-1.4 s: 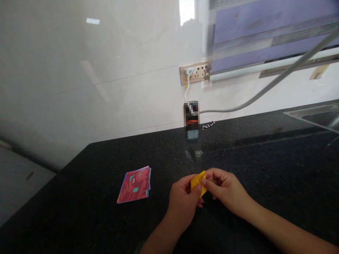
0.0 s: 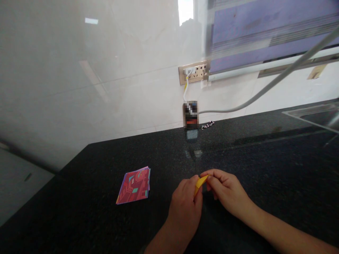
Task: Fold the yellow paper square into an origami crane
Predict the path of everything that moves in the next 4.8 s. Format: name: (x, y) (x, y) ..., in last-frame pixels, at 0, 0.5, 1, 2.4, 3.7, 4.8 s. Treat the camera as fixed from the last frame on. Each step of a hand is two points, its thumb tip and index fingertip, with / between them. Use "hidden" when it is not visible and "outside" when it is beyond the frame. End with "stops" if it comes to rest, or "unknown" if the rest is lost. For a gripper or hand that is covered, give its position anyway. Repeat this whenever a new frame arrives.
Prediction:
yellow folded origami paper: (200, 183) (198, 181) (198, 183) (203, 197) (202, 202) (202, 202)
left hand: (199, 189)/(203, 178) (203, 184)/(201, 179) (204, 187)/(201, 180) (195, 185)/(199, 184) (198, 183)/(199, 186) (197, 179)/(198, 189)
right hand: (207, 178)/(202, 180) (200, 180)/(205, 186) (201, 180)/(204, 185) (202, 185)/(196, 188) (201, 190)/(197, 194) (201, 191)/(197, 195)

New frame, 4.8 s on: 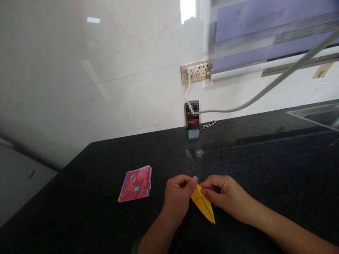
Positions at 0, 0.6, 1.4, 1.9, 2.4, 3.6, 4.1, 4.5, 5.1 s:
yellow folded origami paper: (203, 202) (203, 201) (200, 189) (199, 183) (200, 176) (198, 185) (201, 189) stops
left hand: (198, 178)/(199, 188) (200, 183)/(198, 189) (203, 186)/(197, 178) (203, 192)/(194, 172) (199, 182)/(190, 172) (199, 183)/(204, 185) (200, 182)/(205, 185) (195, 179)/(198, 180) (192, 175)/(198, 182)
right hand: (202, 191)/(199, 195) (200, 188)/(198, 192) (202, 181)/(202, 183) (204, 180)/(205, 185) (204, 176)/(207, 184) (205, 186)/(206, 190) (200, 180)/(202, 188) (200, 181)/(204, 190) (200, 183)/(206, 191)

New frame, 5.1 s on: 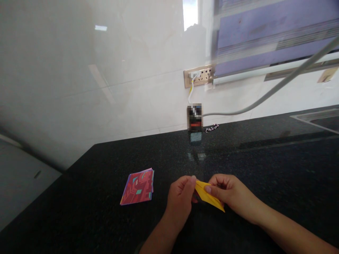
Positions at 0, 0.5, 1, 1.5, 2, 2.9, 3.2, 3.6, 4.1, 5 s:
yellow folded origami paper: (207, 194) (202, 184) (205, 194) (206, 196) (208, 196) (211, 199) (212, 200) (213, 198) (211, 189) (202, 183)
left hand: (196, 179)/(202, 186) (196, 179)/(194, 184) (202, 183)/(205, 187) (203, 182)/(207, 189) (206, 184)/(207, 190) (210, 185)/(210, 193) (211, 187)/(211, 195) (213, 189)/(211, 194) (214, 188)/(214, 194) (204, 184)/(210, 191)
right hand: (204, 187)/(211, 195) (205, 186)/(207, 188) (207, 187)/(206, 189) (207, 182)/(208, 187) (211, 178)/(207, 187) (204, 187)/(210, 190) (206, 183)/(211, 190) (214, 170)/(210, 187) (210, 177)/(214, 185) (212, 185)/(208, 177)

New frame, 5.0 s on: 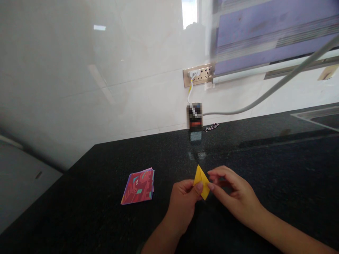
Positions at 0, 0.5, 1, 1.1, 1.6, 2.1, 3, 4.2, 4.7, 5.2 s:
left hand: (203, 183)/(210, 190) (209, 188)/(211, 185) (207, 184)/(214, 183) (206, 184)/(213, 184) (204, 182)/(210, 185) (203, 180)/(209, 182) (200, 180)/(206, 184) (200, 180)/(206, 183) (207, 189)/(208, 188) (202, 183)/(205, 182)
right hand: (212, 185)/(208, 176) (208, 185)/(206, 179) (210, 182)/(208, 179) (211, 181)/(208, 179) (215, 177)/(206, 170) (214, 180)/(210, 178) (209, 180)/(208, 186) (211, 178)/(209, 178) (209, 183)/(208, 187) (212, 190)/(201, 191)

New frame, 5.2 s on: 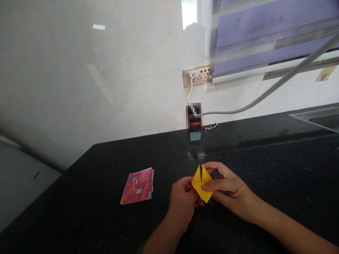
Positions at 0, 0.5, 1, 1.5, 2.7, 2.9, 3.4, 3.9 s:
yellow folded origami paper: (202, 184) (203, 181) (204, 181) (206, 184) (209, 184) (211, 186) (211, 189) (213, 186)
left hand: (202, 183)/(204, 182) (204, 185)/(205, 190) (204, 183)/(208, 187) (203, 181)/(209, 181) (203, 184)/(209, 179) (205, 185)/(211, 180) (206, 186)/(213, 184) (203, 181)/(211, 185)
right hand: (211, 189)/(201, 190) (209, 180)/(204, 186) (209, 190)/(200, 187) (209, 186)/(206, 184) (205, 182)/(206, 184) (205, 181)/(208, 183) (204, 189)/(208, 185) (207, 182)/(206, 184)

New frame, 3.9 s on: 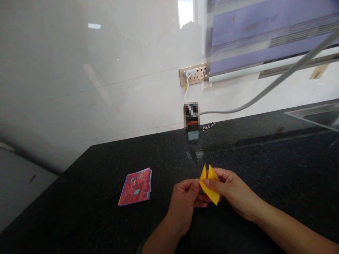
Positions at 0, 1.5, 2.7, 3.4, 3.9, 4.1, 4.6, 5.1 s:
yellow folded origami paper: (210, 185) (202, 181) (207, 188) (210, 189) (210, 189) (209, 189) (212, 194) (214, 198)
left hand: (199, 180)/(208, 184) (195, 177)/(202, 182) (199, 181)/(205, 184) (207, 187)/(211, 181) (203, 183)/(209, 183) (204, 183)/(210, 185) (206, 187)/(211, 191) (209, 191)/(213, 197)
right hand: (204, 181)/(203, 182) (206, 189)/(201, 189) (207, 180)/(205, 183) (204, 179)/(207, 184) (204, 179)/(205, 183) (204, 179)/(206, 184) (205, 178)/(204, 178) (205, 175)/(207, 184)

